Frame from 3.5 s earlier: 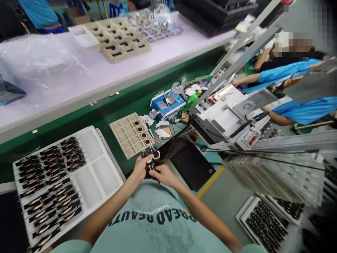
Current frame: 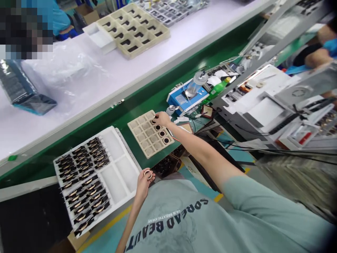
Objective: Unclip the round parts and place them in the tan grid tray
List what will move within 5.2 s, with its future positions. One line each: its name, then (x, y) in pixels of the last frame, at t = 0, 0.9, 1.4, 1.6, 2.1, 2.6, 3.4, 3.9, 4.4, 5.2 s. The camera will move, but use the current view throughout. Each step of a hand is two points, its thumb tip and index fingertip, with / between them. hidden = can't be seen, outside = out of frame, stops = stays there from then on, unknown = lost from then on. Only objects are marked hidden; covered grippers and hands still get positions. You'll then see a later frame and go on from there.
round watch part with black binder clips: (149, 175) (136, 169) (153, 163) (159, 151) (160, 148) stops
round watch part with black binder clips: (101, 161) (101, 161) (101, 161) (100, 165) (104, 164) (112, 163) (161, 166) (164, 159) (168, 160) (181, 175)
left hand: (152, 171)/(149, 170) (136, 164)/(134, 162) (145, 164)/(138, 160) (111, 166)/(109, 161) (105, 168)/(108, 165) (114, 165)/(115, 163) (165, 164)/(160, 159) (169, 158)/(166, 156) unknown
right hand: (154, 120)/(155, 119) (148, 142)/(146, 135) (155, 165)/(151, 159) (159, 155)/(159, 150) (158, 150)/(163, 147) (158, 152)/(160, 150) (168, 173)/(169, 169) (164, 171)/(170, 180) (177, 162)/(175, 158) (178, 165)/(176, 166)

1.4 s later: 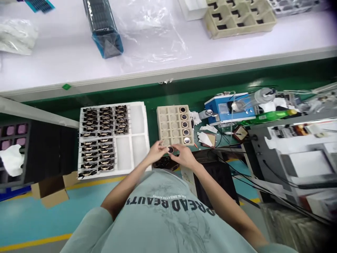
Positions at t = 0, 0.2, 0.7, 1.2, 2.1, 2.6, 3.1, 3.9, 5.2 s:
round watch part with black binder clips: (171, 150) (177, 142) (177, 139) stops
round watch part with black binder clips: (122, 130) (121, 127) (121, 129) (133, 131) (179, 155) (184, 151) (184, 154) (196, 173) (212, 150)
left hand: (164, 147)/(159, 140) (132, 133)/(131, 127) (122, 133)/(124, 131) (137, 133)/(136, 132) (187, 155)/(180, 149) (192, 153)/(187, 149) unknown
right hand: (171, 152)/(169, 145) (176, 146)/(177, 141) (175, 141)/(181, 141) (176, 142)/(177, 142) (183, 165)/(185, 162) (180, 161)/(181, 171) (195, 159)/(191, 155) (200, 162)/(194, 162) (240, 158)/(242, 155)

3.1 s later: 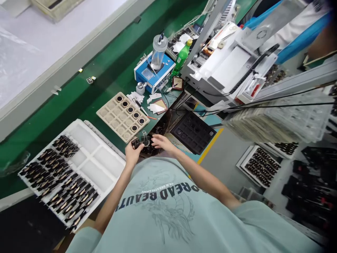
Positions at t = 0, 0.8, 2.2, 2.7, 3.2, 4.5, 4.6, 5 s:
round watch part with black binder clips: (143, 143) (155, 152) (162, 121) (151, 132) (126, 165) (127, 125) (127, 123) (125, 124)
round gold-rimmed watch part: hidden hidden (182, 114) (167, 116) (131, 125) (129, 123) stops
round watch part with black binder clips: (69, 150) (69, 150) (69, 150) (69, 150) (69, 150) (70, 157) (71, 157) (75, 154)
right hand: (150, 141)/(150, 139) (149, 144)/(149, 145) (179, 114)/(181, 109) (167, 119)/(166, 115) (130, 128)/(132, 125) (127, 128)/(126, 120) (127, 126)/(126, 119) (123, 126)/(126, 123)

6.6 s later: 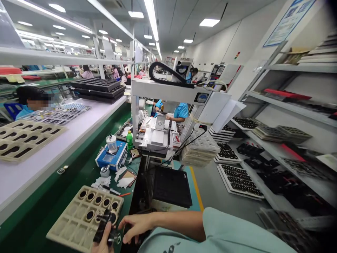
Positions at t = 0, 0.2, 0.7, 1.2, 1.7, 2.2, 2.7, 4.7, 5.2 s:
round watch part with black binder clips: (106, 227) (119, 219) (132, 223) (143, 227) (134, 234) (142, 191) (138, 196) hidden hidden
left hand: (112, 220)/(103, 213) (123, 214)/(118, 211) (135, 226)/(126, 217) (148, 231)/(141, 212) (138, 230)/(130, 226) (145, 185)/(142, 188) (141, 188)/(138, 189) unknown
right hand: (122, 249)/(120, 235) (123, 246)/(132, 246) (135, 214)/(132, 213) (137, 221)/(135, 221) (143, 234)/(138, 212) (150, 179)/(149, 173) (157, 169)/(151, 173) (203, 251)/(205, 250) (201, 250)/(203, 251)

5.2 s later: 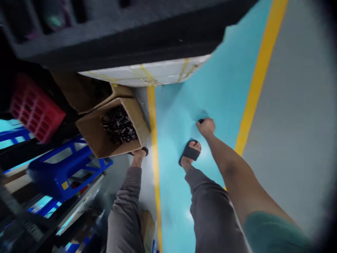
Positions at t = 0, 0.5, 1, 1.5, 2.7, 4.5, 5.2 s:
black binder clip: (201, 122) (21, 180) hidden hidden hidden hidden hidden
right hand: (199, 121)/(204, 120) (11, 198)/(31, 168) unknown

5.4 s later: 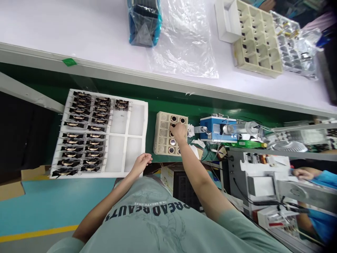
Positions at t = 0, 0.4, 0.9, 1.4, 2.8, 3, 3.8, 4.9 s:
round watch part with black binder clips: (122, 105) (122, 105) (122, 105) (122, 105) hidden (168, 153) (186, 163) (183, 173)
right hand: (173, 128)/(176, 129) (173, 126)/(176, 126) (176, 128)/(178, 130) (173, 128)/(176, 130) (173, 156)/(162, 149) (181, 157)/(170, 153) (194, 187)/(190, 181) (201, 181)/(193, 173)

